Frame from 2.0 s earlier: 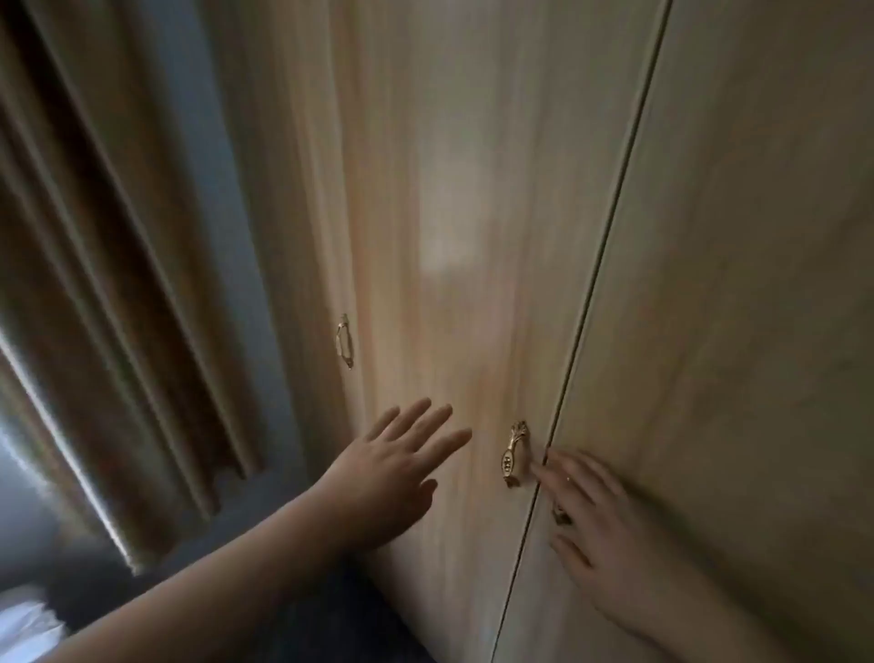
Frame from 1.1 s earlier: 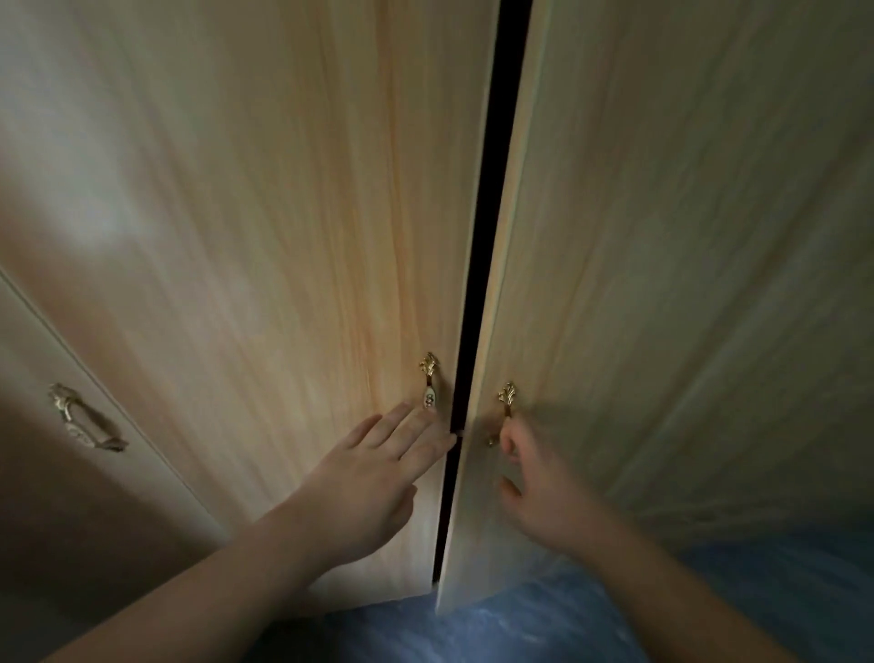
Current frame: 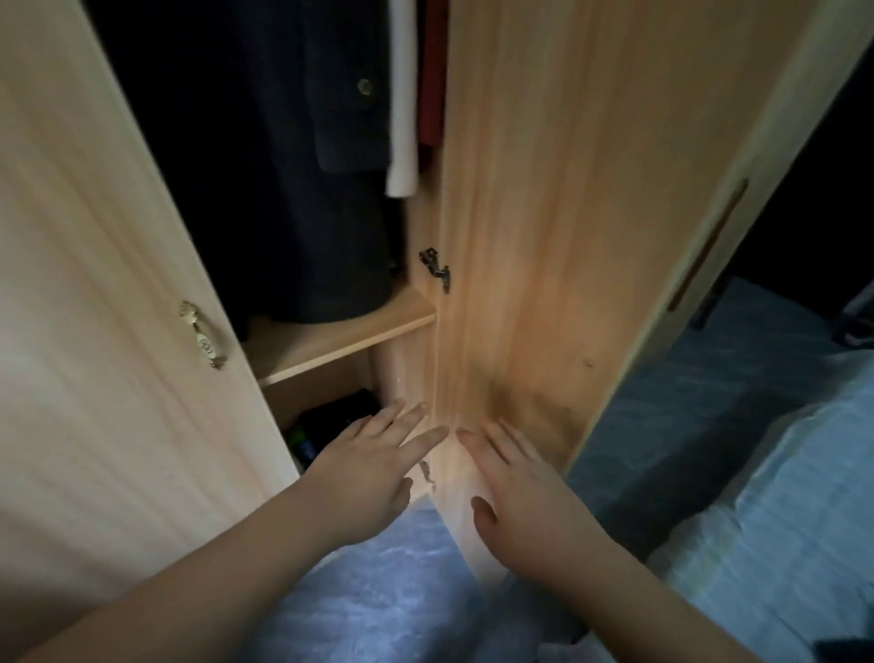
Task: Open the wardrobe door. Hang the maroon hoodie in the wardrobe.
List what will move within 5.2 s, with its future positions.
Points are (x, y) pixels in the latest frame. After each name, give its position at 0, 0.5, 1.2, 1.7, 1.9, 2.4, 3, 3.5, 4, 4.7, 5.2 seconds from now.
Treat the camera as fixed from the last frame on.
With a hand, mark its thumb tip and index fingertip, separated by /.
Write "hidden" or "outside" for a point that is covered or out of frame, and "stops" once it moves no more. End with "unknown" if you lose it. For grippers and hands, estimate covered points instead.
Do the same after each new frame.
light wooden wardrobe door: (102, 328) (102, 328) outside hidden hidden hidden hidden hidden hidden hidden hidden
left hand: (412, 473)/(446, 417) (193, 374)/(184, 334) (204, 454)/(173, 423) outside outside outside outside outside outside outside outside
right hand: (472, 492)/(458, 423) (285, 409)/(275, 351) (292, 522)/(261, 457) outside outside outside unknown

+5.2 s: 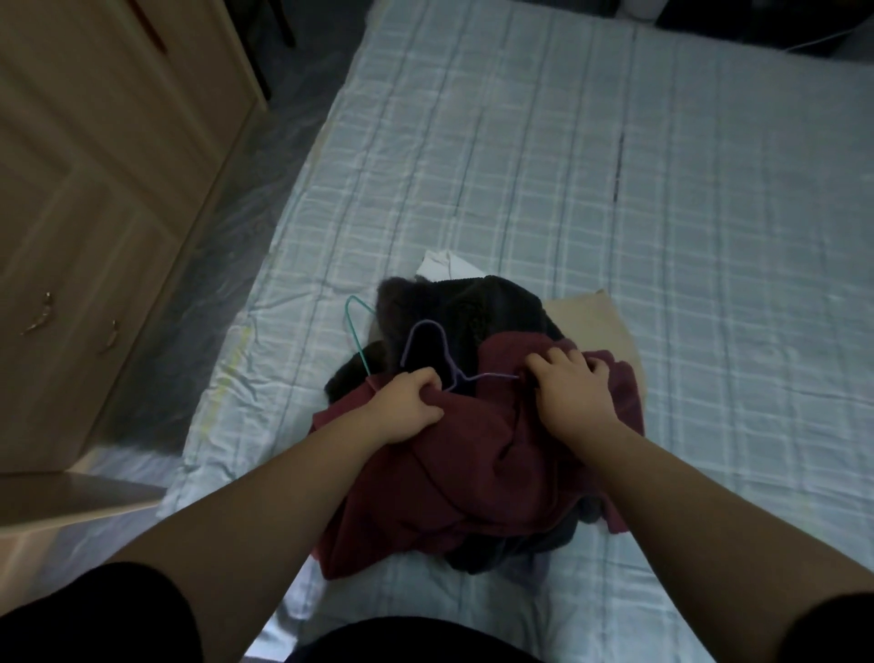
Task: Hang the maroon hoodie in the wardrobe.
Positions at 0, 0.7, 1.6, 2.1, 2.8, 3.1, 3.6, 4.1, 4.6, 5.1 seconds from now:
maroon hoodie on a purple hanger: (471, 458) (434, 498) outside outside outside outside outside outside outside hidden
left hand: (439, 415)/(435, 399) (411, 377)/(409, 323) unknown
right hand: (541, 383)/(528, 363) (673, 352)/(655, 343) unknown

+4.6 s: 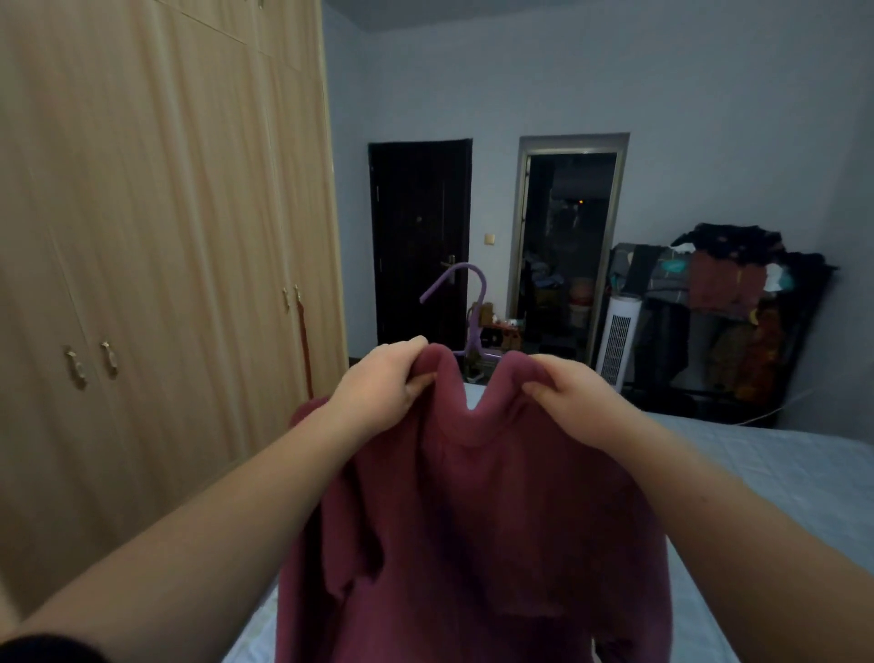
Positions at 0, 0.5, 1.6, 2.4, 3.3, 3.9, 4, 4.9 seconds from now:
maroon hoodie on a purple hanger: (471, 533) (448, 484) (394, 484) outside outside outside outside outside
left hand: (434, 373)/(422, 368) (407, 333)/(394, 330) (325, 342)/(336, 352) unknown
right hand: (524, 383)/(510, 368) (551, 319)/(549, 315) (448, 328)/(428, 318) outside outside outside outside outside

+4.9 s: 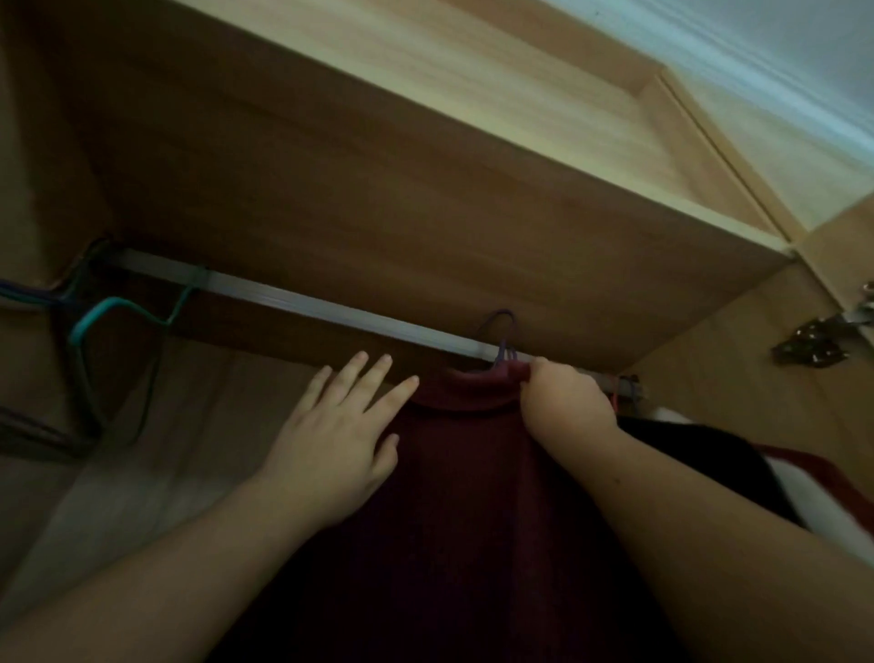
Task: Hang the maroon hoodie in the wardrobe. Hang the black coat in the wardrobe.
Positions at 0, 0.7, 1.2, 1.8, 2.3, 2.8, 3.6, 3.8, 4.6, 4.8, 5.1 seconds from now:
maroon hoodie on a purple hanger: (471, 533) (481, 631) outside outside hidden hidden hidden hidden hidden hidden hidden
left hand: (403, 427)/(417, 364) (382, 491)/(398, 421) outside unknown
right hand: (531, 378)/(531, 384) (502, 439)/(508, 387) outside unknown

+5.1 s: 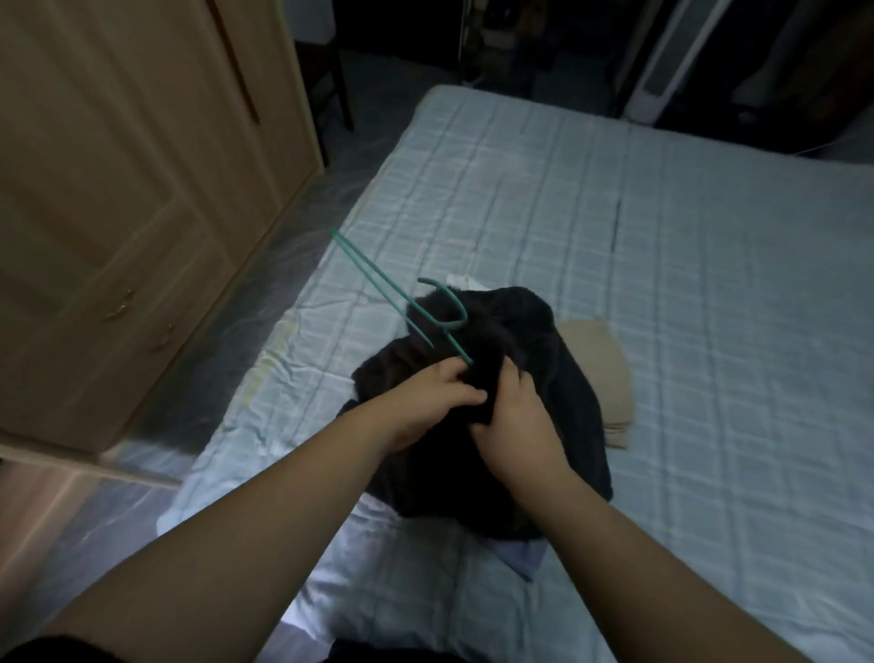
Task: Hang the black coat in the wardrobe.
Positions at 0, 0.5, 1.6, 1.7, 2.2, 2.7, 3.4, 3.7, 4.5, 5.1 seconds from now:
black fur-collared coat on a teal hanger: (485, 417) (459, 430) (704, 619) (719, 608) (735, 495) (725, 338) (773, 197) (762, 185) (742, 205) (672, 166)
left hand: (479, 401)/(493, 380) (412, 382)/(426, 376) (663, 521)/(690, 470) (666, 502)/(682, 458) (616, 294)/(645, 274) outside outside outside outside unknown
right hand: (471, 418)/(502, 355) (569, 373)/(554, 330) outside outside outside outside unknown

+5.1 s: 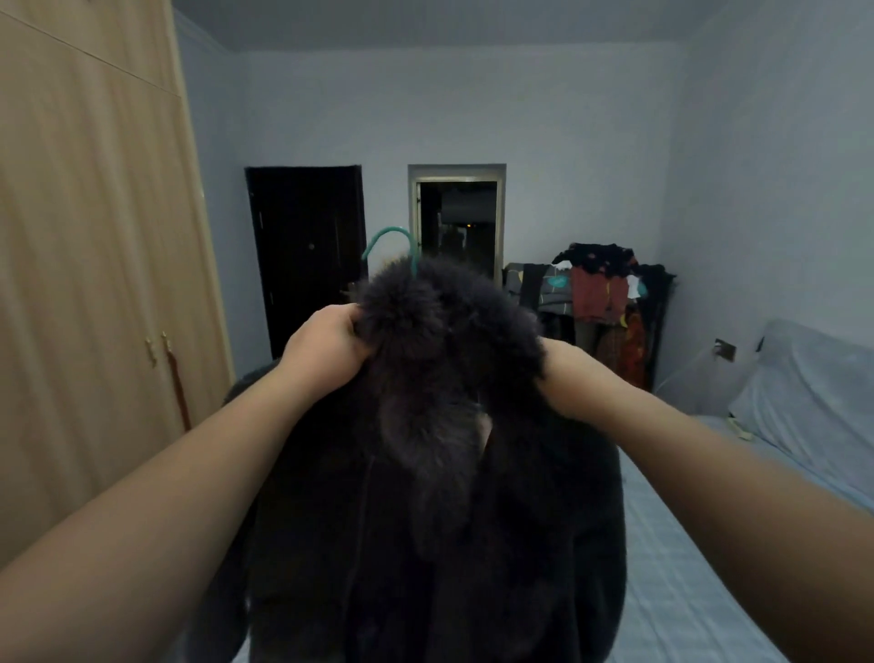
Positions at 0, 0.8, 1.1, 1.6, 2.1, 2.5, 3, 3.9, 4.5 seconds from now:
black fur-collared coat on a teal hanger: (437, 485) (463, 496) (448, 502) (415, 535) outside hidden hidden hidden hidden
left hand: (387, 333)/(387, 343) (407, 365)/(395, 298) (399, 360)/(400, 339) (344, 410)/(332, 368) outside unknown
right hand: (528, 369)/(511, 353) (506, 340)/(495, 313) (561, 386)/(531, 382) (448, 422)/(428, 384) (100, 481)/(70, 409) unknown

